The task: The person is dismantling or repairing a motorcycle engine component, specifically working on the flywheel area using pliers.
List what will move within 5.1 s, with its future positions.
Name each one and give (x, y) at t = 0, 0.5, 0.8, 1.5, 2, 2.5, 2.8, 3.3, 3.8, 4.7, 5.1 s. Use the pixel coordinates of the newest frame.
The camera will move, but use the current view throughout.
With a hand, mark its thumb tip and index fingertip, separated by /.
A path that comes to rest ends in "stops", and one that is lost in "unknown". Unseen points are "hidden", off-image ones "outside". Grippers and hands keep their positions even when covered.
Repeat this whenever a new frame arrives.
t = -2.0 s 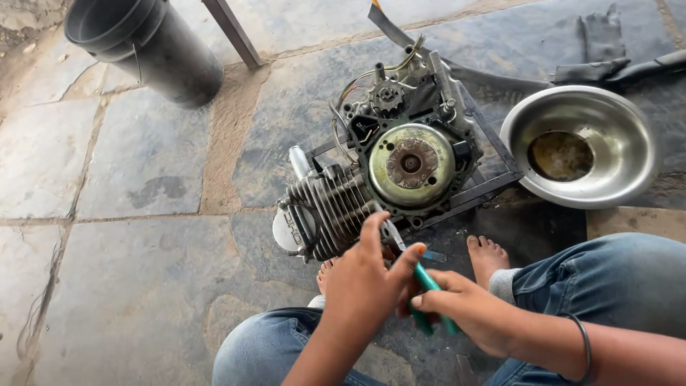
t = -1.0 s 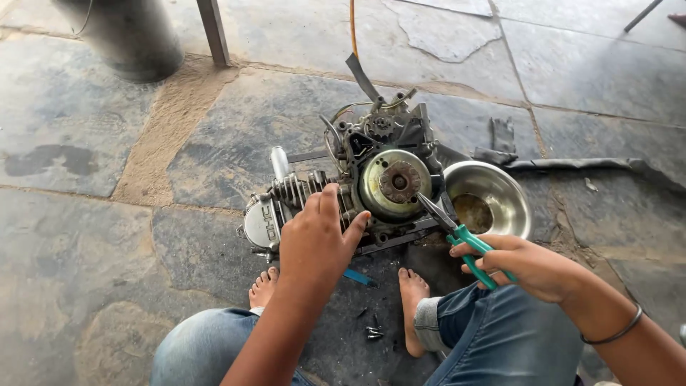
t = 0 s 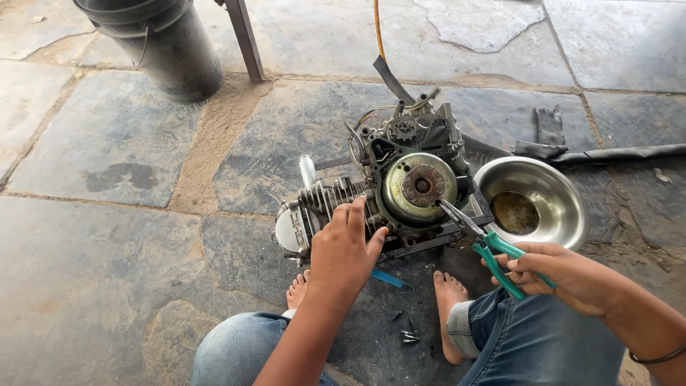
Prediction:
green-handled needle-nose pliers: (486, 241) (481, 235) (480, 232) (465, 219) (467, 222) (472, 224) (465, 214) (459, 193) (485, 194) (471, 174) (467, 179)
left hand: (384, 231)/(357, 198) (388, 234)/(363, 197) (384, 232)/(367, 198) (461, 263)/(435, 259) (480, 238)/(510, 255) (474, 230)/(513, 253) (463, 217)/(493, 242) (455, 204)/(441, 219) (479, 198)/(477, 152) (468, 219)/(448, 143) (421, 177)/(421, 178)
right hand: (515, 259)/(499, 259) (517, 243)/(500, 244) (514, 237)/(502, 245) (494, 216)/(488, 231) (485, 227)/(487, 241) (524, 272)/(495, 235) (510, 290)/(498, 231) (490, 230)/(479, 219) (514, 210)/(515, 151) (499, 173)/(488, 104) (493, 156)/(455, 120)

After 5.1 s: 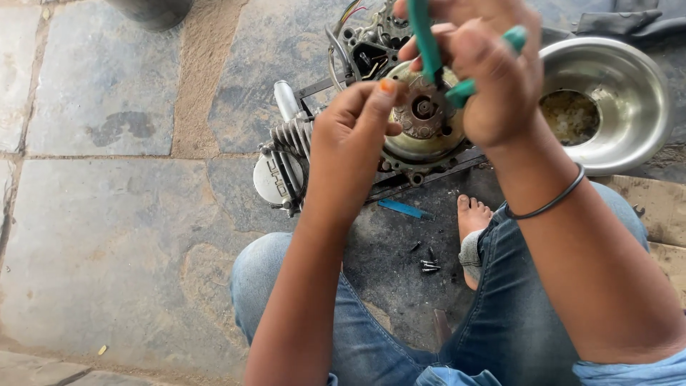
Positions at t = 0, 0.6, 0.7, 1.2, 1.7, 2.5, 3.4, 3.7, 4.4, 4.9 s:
green-handled needle-nose pliers: (444, 86) (445, 64) (442, 65) (444, 62) (431, 95) (480, 68) (435, 108) (446, 120) (457, 116) (453, 122)
left hand: (391, 91)/(400, 92) (364, 115)/(370, 109) (363, 117)/(368, 111) (353, 119)/(354, 106) (346, 109)/(322, 84) (376, 104)/(363, 85) (429, 102)/(429, 72) (438, 93)/(438, 56) (456, 102)/(450, 62) (449, 107)/(455, 60)
right hand: (474, 41)/outside outside/(415, 5) (470, 0)/(389, 8) (502, 35)/(385, 19) (458, 91)/outside outside (457, 91)/(437, 40) (475, 106)/(460, 37) (505, 125)/(563, 10) (496, 140)/(545, 29)

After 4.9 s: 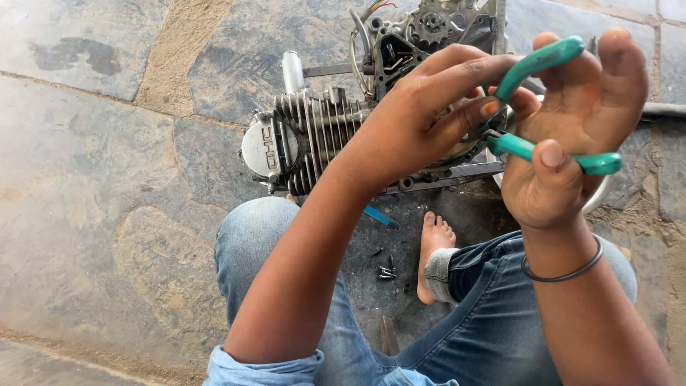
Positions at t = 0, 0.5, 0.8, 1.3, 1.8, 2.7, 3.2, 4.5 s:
green-handled needle-nose pliers: (498, 124) (503, 124) (505, 127) (504, 121) (510, 108) (518, 98) (497, 89) (506, 109)
left hand: (496, 109)/(521, 62) (494, 115)/(527, 52) (507, 110)/(542, 56) (489, 99)/(522, 44) (490, 100)/(497, 58) (591, 119)/(493, 4) (556, 103)/outside (477, 123)/(486, 54)
right hand: (545, 149)/(615, 53) (547, 153)/(605, 68) (551, 160)/(623, 53) (510, 166)/(598, 52) (541, 122)/(569, 17) (528, 111)/(475, 51) (494, 89)/(465, 27) (519, 117)/(527, 27)

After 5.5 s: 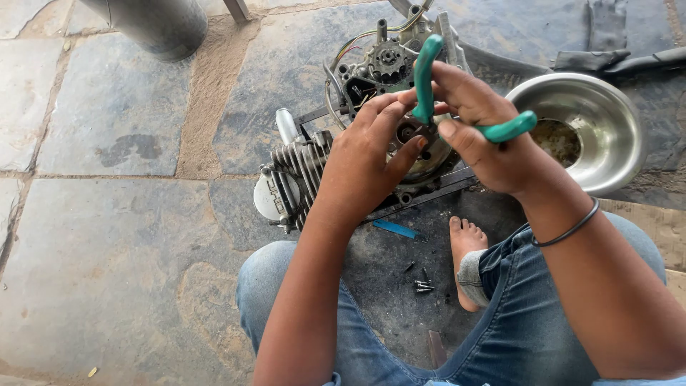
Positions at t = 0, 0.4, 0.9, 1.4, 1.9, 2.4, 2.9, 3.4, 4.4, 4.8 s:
green-handled needle-nose pliers: (436, 124) (441, 122) (426, 132) (403, 126) (439, 155) (404, 141) (393, 136) (402, 139) (386, 120) (380, 116)
left hand: (421, 142)/(408, 103) (426, 137)/(409, 106) (501, 154)/(384, 85) (433, 142)/(401, 61) (447, 184)/(455, 99) (398, 154)/(417, 83) (392, 155)/(404, 95) (406, 141)/(394, 102) (384, 62)/(352, 50) (352, 77)/(345, 78)
right hand: (444, 129)/(424, 64) (445, 127)/(426, 75) (415, 141)/(413, 109) (397, 169)/(404, 125) (432, 151)/(448, 87) (444, 133)/(455, 60) (410, 140)/(415, 115) (452, 71)/(422, 79) (405, 153)/(418, 130) (436, 135)/(423, 99)

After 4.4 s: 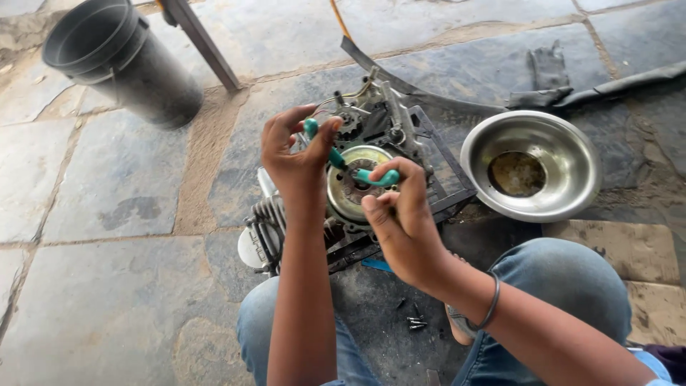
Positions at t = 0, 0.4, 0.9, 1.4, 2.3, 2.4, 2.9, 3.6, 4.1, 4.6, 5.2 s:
green-handled needle-nose pliers: (349, 169) (344, 166) (373, 228) (373, 224) (411, 145) (412, 137) (416, 128) (409, 137) (408, 149) (412, 139) (389, 140)
round brass-colored engine flywheel: (363, 182) (363, 182) (363, 182) (363, 182) (363, 182) (363, 182) (363, 182) (363, 182) (371, 171) (363, 165) (367, 182)
left hand: (343, 120)/(316, 111) (317, 134)/(313, 134) (378, 234)/(381, 212) (378, 256)/(377, 236) (426, 177)/(408, 152) (429, 170)/(408, 145) (427, 169)/(418, 142) (428, 171)/(411, 145) (421, 193)/(413, 163) (414, 190)/(413, 160) (290, 206)/(285, 202)
right hand: (369, 198)/(377, 177) (393, 180)/(379, 150) (369, 232)/(354, 247) (409, 230)/(387, 234) (421, 109)/(414, 99) (425, 104)/(419, 93) (419, 86)/(411, 74) (411, 100)/(410, 89) (424, 119)/(420, 107) (398, 148)/(417, 87) (391, 102)/(381, 84)

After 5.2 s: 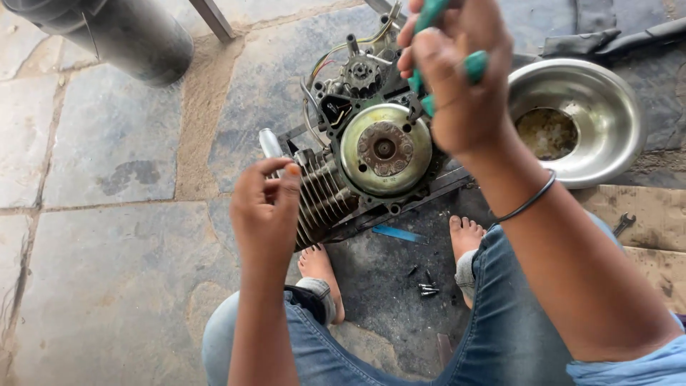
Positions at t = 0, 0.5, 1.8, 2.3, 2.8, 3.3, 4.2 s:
green-handled needle-nose pliers: (424, 91) (448, 85) (422, 66) (401, 57) (426, 52) (422, 40) (373, 38)
left hand: (303, 171)/(296, 167) (304, 159)/(297, 152) (337, 172)/(327, 162) (405, 47)/(383, 12) (421, 62)/(409, 43) (394, 75)/(383, 41) (372, 80)/(367, 57)
right hand: (431, 41)/(417, 17) (502, 40)/(481, 43) outside/(424, 17) (412, 12)/(384, 1) (400, 40)/outside (378, 19)/outside (363, 36)/outside

